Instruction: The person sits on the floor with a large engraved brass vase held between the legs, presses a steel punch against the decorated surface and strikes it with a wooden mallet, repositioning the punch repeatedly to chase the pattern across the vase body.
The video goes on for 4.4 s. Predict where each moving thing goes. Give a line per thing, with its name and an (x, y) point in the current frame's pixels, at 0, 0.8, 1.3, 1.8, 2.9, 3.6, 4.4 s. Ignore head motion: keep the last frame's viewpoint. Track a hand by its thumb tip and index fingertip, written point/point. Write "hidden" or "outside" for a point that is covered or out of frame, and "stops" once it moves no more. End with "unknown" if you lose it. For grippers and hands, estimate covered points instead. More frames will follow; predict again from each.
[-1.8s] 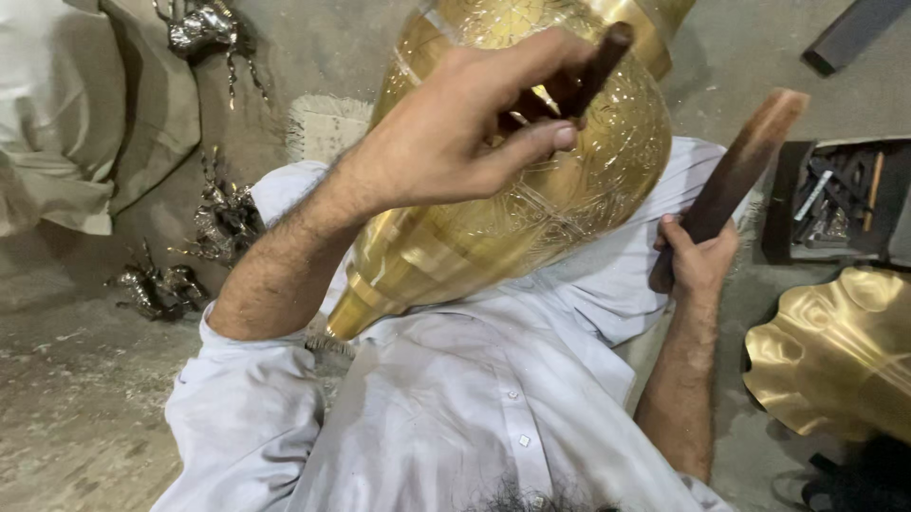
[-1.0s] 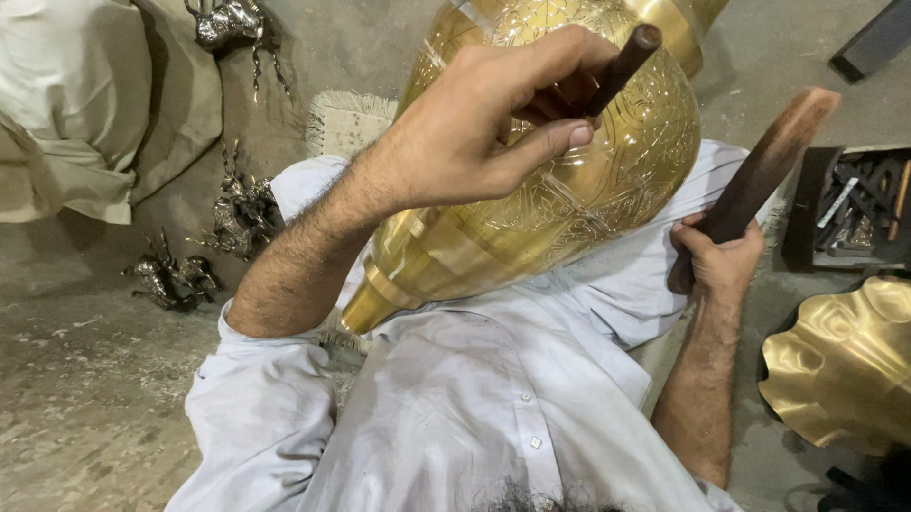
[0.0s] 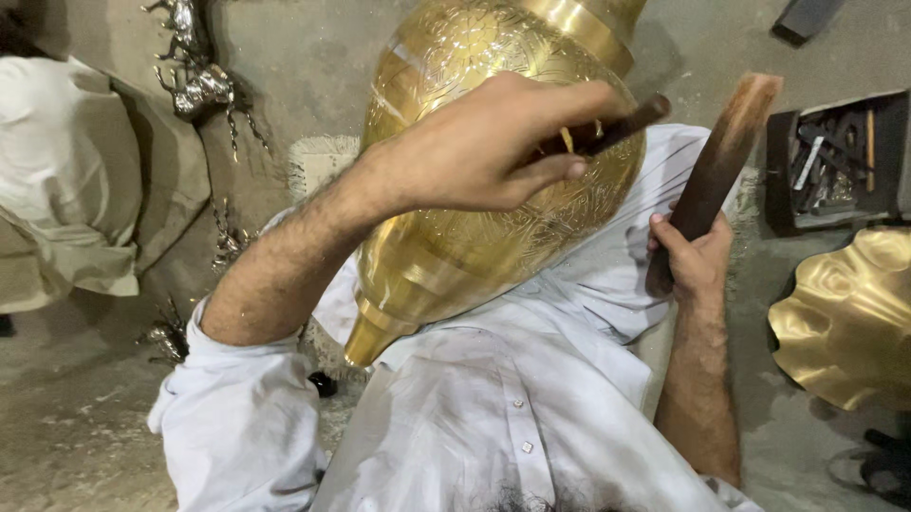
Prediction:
steel punch: (615, 134) (652, 147) (576, 119) (618, 119) (646, 129) (663, 149) (688, 181)
flat wooden mallet stick: (715, 174) (661, 214) (651, 186) (826, 134) (760, 98) (750, 146) (864, 187)
left hand: (584, 172)/(617, 118) (614, 178)/(649, 139) (572, 159)/(573, 110) (595, 159)/(617, 106) (615, 169)/(642, 123) (625, 182)/(663, 135) (655, 213)/(692, 172)
right hand: (644, 200)/(669, 191) (608, 254)/(635, 229) (638, 240)/(678, 196) (758, 146)/(777, 158) (742, 140)/(789, 97) (743, 177)/(794, 134) (756, 203)/(802, 167)

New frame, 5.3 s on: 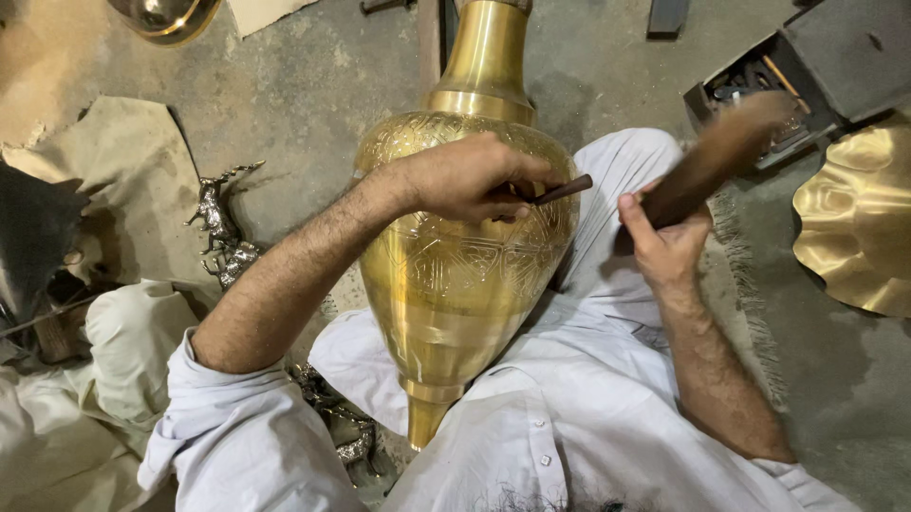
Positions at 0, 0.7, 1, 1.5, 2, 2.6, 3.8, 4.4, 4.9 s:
steel punch: (555, 193) (576, 221) (577, 237) (574, 255) (575, 262) (573, 265) (575, 215) (541, 188) (553, 193)
flat wooden mallet stick: (700, 171) (715, 229) (674, 250) (635, 280) (673, 299) (636, 291) (733, 217) (728, 148) (714, 169)
left hand: (528, 218)/(560, 186) (545, 234)/(579, 216) (542, 245)/(581, 235) (542, 259)/(580, 254) (543, 269)/(576, 267) (540, 267)/(585, 268) (542, 231)/(560, 213) (527, 220)/(550, 182) (529, 219)/(550, 188)
right hand: (609, 184)/(633, 172) (625, 207)/(643, 204) (624, 220)/(657, 210) (601, 275)/(625, 273) (621, 276)/(661, 260) (625, 276)/(658, 263) (644, 239)/(676, 218) (660, 198)/(686, 177) (639, 206)/(666, 183)

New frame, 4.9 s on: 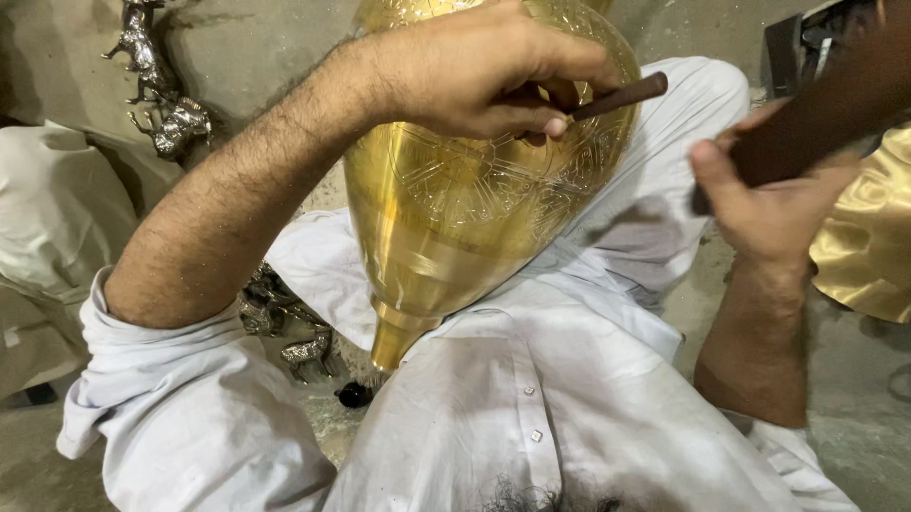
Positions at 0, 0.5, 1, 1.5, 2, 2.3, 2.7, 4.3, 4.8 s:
steel punch: (608, 104) (597, 102) (591, 116) (589, 124) (592, 142) (593, 151) (593, 149) (457, 144) (470, 135)
flat wooden mallet stick: (826, 117) (813, 80) (719, 80) (839, 81) (844, 117) (715, 140) (754, 139) (324, 109) (391, 98)
left hand: (563, 135)/(604, 96) (558, 141)/(592, 98) (550, 145)/(589, 104) (551, 153)/(592, 112) (552, 170)/(599, 134) (549, 175)/(593, 145) (548, 172)/(589, 142) (488, 152)/(448, 134) (494, 146)/(470, 133)
right hand: (702, 147)/(748, 123) (700, 118)/(738, 102) (695, 129)/(730, 111) (703, 133)/(741, 111) (686, 153)/(728, 138) (675, 153)/(717, 138) (678, 150)/(721, 138) (522, 55)/(472, 19) (544, 39)/(501, 1)

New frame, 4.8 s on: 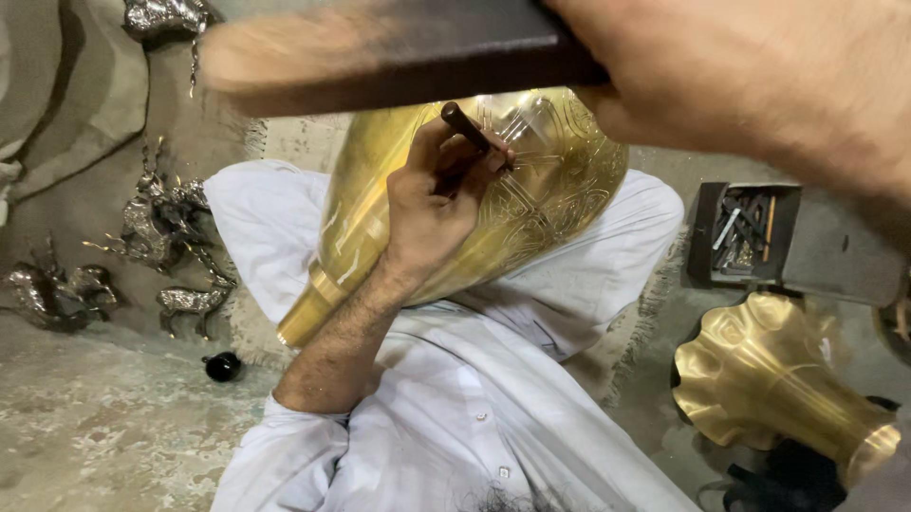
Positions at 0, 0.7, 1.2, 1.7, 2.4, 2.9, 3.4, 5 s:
steel punch: (477, 137) (499, 129) (508, 140) (492, 136) (452, 160) hidden hidden hidden
flat wooden mallet stick: (434, 54) (465, 40) (525, 72) (502, 56) (417, 116) (356, 159) (396, 162) (411, 172)
left hand: (494, 158)/(479, 135) (488, 168)/(491, 114) (502, 172)/(501, 119) (493, 171)/(486, 125) (476, 172)/(460, 156) (473, 185)/(461, 175) (464, 210)/(452, 193) (448, 218)/(440, 195)
right hand: (595, 75)/(575, 24) (613, 57)/(618, 15) (649, 63)/(620, 9) (625, 63)/(624, 18) (584, 72)/(579, 51) (536, 67)/(510, 54) (518, 87)/(507, 32) (524, 48)/outside

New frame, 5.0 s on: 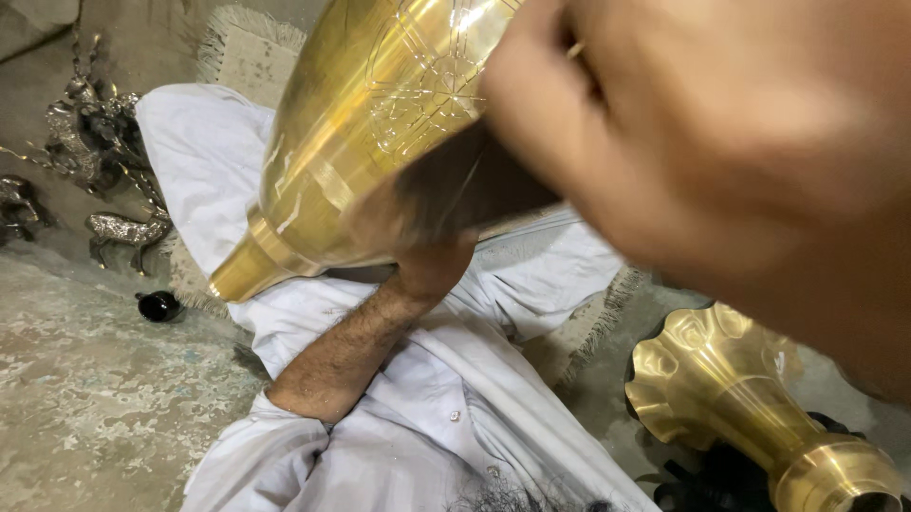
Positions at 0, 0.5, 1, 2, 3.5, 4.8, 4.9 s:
steel punch: hidden hidden hidden hidden (504, 110) (554, 121) (560, 132)
flat wooden mallet stick: (463, 185) (420, 195) (381, 154) (483, 112) hidden (741, 84) (668, 96)
left hand: (458, 205)/(454, 181) (473, 197)/(451, 159) (467, 174)/(466, 153) (484, 156)/(471, 136) (490, 139)/(508, 101) (527, 163)/(551, 114) (537, 163)/(570, 119)
right hand: (606, 80)/(589, 16) (619, 81)/(609, 1) (643, 56)/outside (635, 46)/(621, 13) unknown

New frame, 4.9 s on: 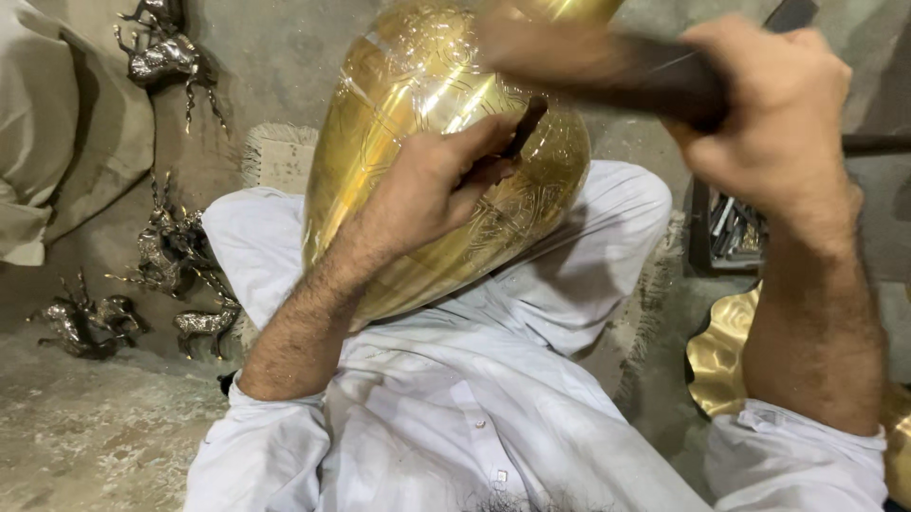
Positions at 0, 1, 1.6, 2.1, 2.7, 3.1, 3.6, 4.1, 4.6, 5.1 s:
steel punch: (522, 131) (561, 187) (567, 231) (570, 255) (573, 258) (574, 279) (560, 250) (493, 244) (429, 273) (424, 268)
flat wooden mallet stick: (619, 71) (684, 184) (637, 247) (732, 312) (594, 275) (637, 309) (733, 272) (690, 222) (505, 243) (470, 248)
left hand: (511, 166)/(527, 117) (531, 213)/(571, 179) (537, 244)/(575, 224) (537, 256)/(574, 252) (542, 267)/(592, 263) (533, 278)/(563, 275) (528, 264)/(561, 245) (483, 265)/(498, 236) (446, 272)/(442, 254) (439, 281)/(425, 268)
right hand: (660, 105)/(676, 62) (654, 199)/(679, 192) (598, 268)/(619, 257) (633, 276)/(650, 278) (565, 293)/(585, 285) (604, 297)/(633, 291) (639, 272)/(661, 270) (623, 248)/(639, 235) (578, 246)/(557, 218) (558, 239)/(561, 235)

